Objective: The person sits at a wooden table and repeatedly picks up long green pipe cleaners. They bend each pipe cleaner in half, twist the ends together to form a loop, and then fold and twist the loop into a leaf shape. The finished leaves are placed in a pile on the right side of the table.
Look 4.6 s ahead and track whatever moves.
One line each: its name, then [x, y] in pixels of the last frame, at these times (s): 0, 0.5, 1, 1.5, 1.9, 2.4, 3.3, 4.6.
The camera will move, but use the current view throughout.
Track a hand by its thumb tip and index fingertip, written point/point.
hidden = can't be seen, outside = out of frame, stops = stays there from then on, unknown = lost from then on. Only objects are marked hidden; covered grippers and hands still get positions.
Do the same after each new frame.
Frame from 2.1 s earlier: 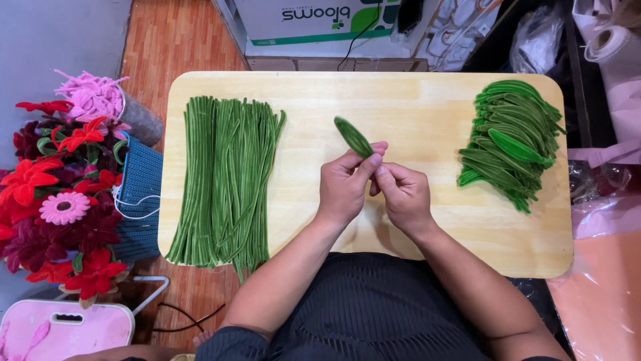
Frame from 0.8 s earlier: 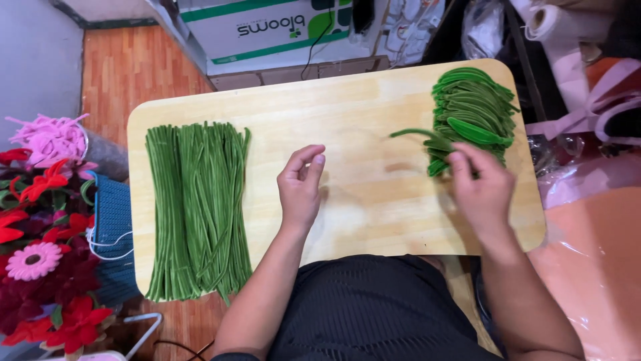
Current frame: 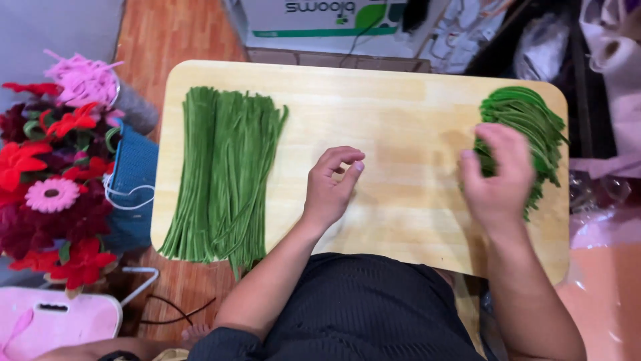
green pipe cleaner: hidden hidden [283, 111] [387, 133] [383, 190] [369, 166] [353, 153] [344, 164]
left hand: [359, 164]/[364, 158] [260, 167]/[250, 151] [263, 175]/[256, 164] [321, 148]/[312, 133] [312, 111]/[317, 108] [367, 136]/[386, 132] [332, 118]/[342, 122] [325, 119]/[330, 127]
right hand: [470, 148]/[476, 129] [255, 131]/[264, 132] [307, 66]/[308, 73] [424, 125]/[420, 134] [423, 190]/[419, 184] [374, 165]/[369, 165] [377, 186]/[374, 175] [362, 188]/[353, 192]

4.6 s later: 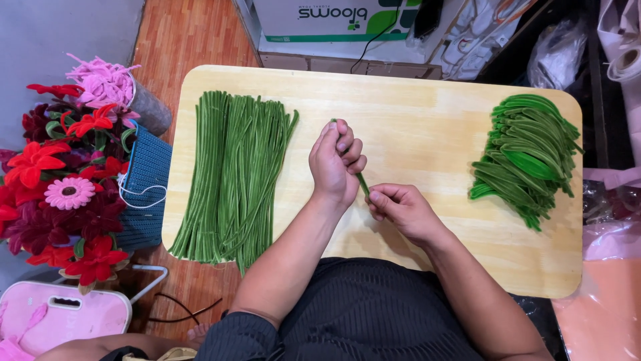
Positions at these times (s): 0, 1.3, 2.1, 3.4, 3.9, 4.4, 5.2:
green pipe cleaner: [354, 168] [229, 167] [261, 149] [325, 153] [320, 155] [367, 183] [371, 188]
green pipe cleaner: hidden [273, 163] [282, 158] [361, 148] [387, 157] [390, 190] [396, 190]
left hand: [337, 124]/[341, 132] [232, 161]/[232, 153] [261, 137]/[250, 133] [327, 139]/[335, 135] [327, 139]/[333, 142] [387, 171]/[387, 182] [389, 177]/[390, 185]
right hand: [371, 193]/[362, 197] [254, 214]/[262, 216] [295, 161]/[288, 159] [369, 154]/[368, 136] [466, 154]/[467, 151] [395, 149]/[391, 137] [403, 152]/[404, 150]

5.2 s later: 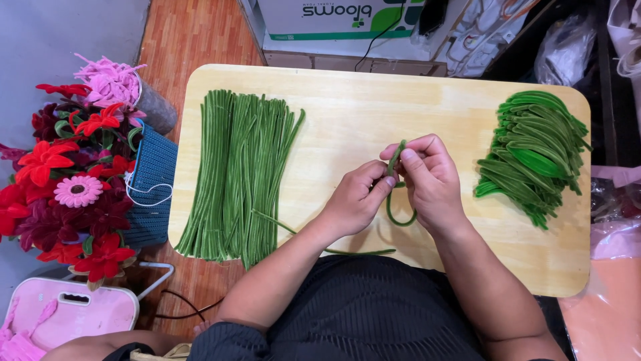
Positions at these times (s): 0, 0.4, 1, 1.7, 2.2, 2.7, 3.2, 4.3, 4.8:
green pipe cleaner: [374, 187] [375, 188] [377, 187] [378, 187] [373, 178] [379, 179] [377, 173] [367, 171] [365, 173]
green pipe cleaner: [399, 189] [398, 189] [417, 170] [442, 146] [439, 142] [444, 142] [447, 136] [432, 147] [425, 168]
left hand: [392, 176]/[393, 184] [393, 181]/[395, 188] [394, 178]/[399, 183] [394, 177]/[398, 182] [392, 176]/[394, 172] [391, 176]/[399, 170] [395, 167]/[400, 158] [389, 157]/[390, 157] [380, 164]/[386, 170]
right hand: [406, 150]/[407, 149] [406, 149]/[406, 147] [433, 129]/[435, 117] [487, 109]/[491, 102] [490, 108]/[494, 100] [497, 107]/[502, 99] [503, 101]/[507, 92] [418, 142]/[435, 123] [384, 172]/[382, 160]

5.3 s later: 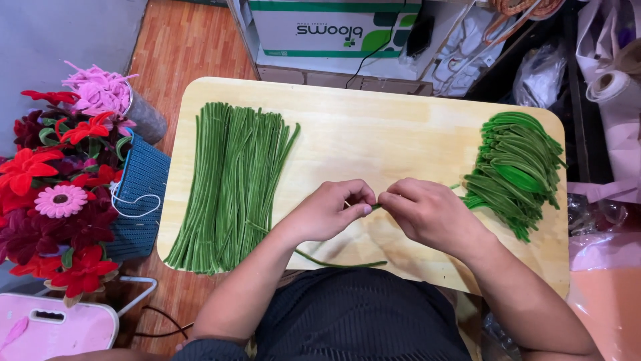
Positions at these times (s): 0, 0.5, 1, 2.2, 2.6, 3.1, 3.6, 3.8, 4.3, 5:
green pipe cleaner: [358, 206] [351, 234] [344, 160] [368, 188] [374, 214] [365, 144] [396, 206] [397, 202] [400, 198] [375, 203]
green pipe cleaner: [421, 199] [420, 205] [414, 198] [421, 199] [420, 194] [418, 184] [404, 205] [403, 196] [404, 197] [399, 205]
left hand: [367, 207]/[371, 206] [378, 206]/[376, 208] [375, 188]/[373, 196] [374, 196]/[371, 208] [367, 186]/[379, 190] [376, 176]/[379, 177] [373, 174]/[373, 177] [369, 169]/[371, 173] [371, 174]/[372, 177] [370, 168]/[375, 168]
right hand: [390, 200]/[389, 206] [388, 202]/[384, 207] [383, 194]/[382, 195] [384, 195]/[384, 197] [388, 193]/[386, 196] [383, 178]/[384, 178] [392, 169]/[389, 171] [391, 177]/[384, 178] [385, 180]/[383, 177] [375, 187]/[374, 184]

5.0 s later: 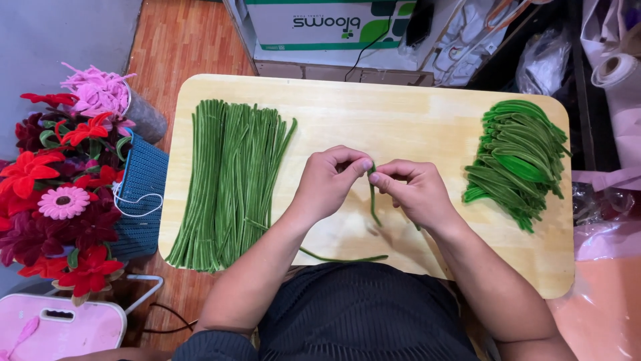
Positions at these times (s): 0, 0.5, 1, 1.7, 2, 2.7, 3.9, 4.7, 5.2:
green pipe cleaner: [374, 197] [373, 201] [375, 205] [373, 186] [379, 193] [379, 193] [375, 192] [365, 180] [361, 171]
green pipe cleaner: [398, 198] [396, 196] [402, 202] [390, 191] [387, 192] [384, 196] [378, 192] [368, 180] [364, 170]
left hand: [367, 161]/[372, 161] [370, 174]/[369, 165] [367, 166]/[371, 168] [361, 156]/[364, 157] [365, 155]/[368, 156] [364, 170]/[376, 161] [364, 167]/[365, 158] [350, 151]/[351, 143] [343, 144]/[341, 137]
right hand: [373, 180]/[371, 178] [372, 176]/[371, 177] [377, 186]/[375, 181] [378, 185]/[374, 180] [375, 183]/[369, 177] [380, 195]/[374, 200] [372, 189]/[366, 184] [370, 186]/[363, 180] [374, 191]/[369, 190]

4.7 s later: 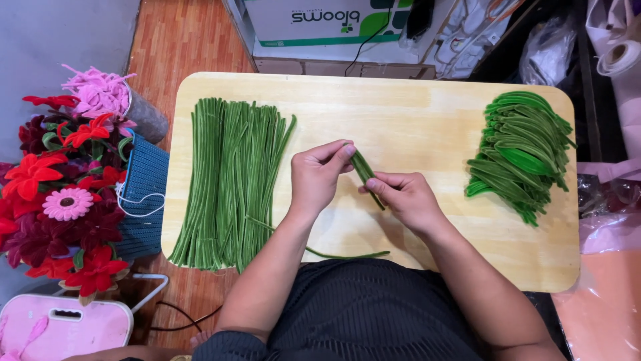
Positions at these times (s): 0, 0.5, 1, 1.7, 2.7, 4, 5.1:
green pipe cleaner: [366, 175] [362, 167] [375, 145] [363, 163] [354, 165] [362, 168] [373, 182]
green pipe cleaner: [369, 175] [365, 166] [377, 144] [365, 162] [356, 164] [365, 168] [379, 182]
left hand: [350, 147]/[351, 139] [343, 139]/[341, 133] [401, 210]/[400, 156] [365, 179]/[386, 171] [372, 184]/[389, 173] [365, 168]/[368, 142] [370, 180]/[363, 189]
right hand: [371, 181]/[364, 176] [375, 186]/[370, 186] [389, 171]/[384, 176] [381, 189]/[377, 194] [378, 191]/[375, 188] [384, 178]/[384, 176] [397, 176]/[398, 177]

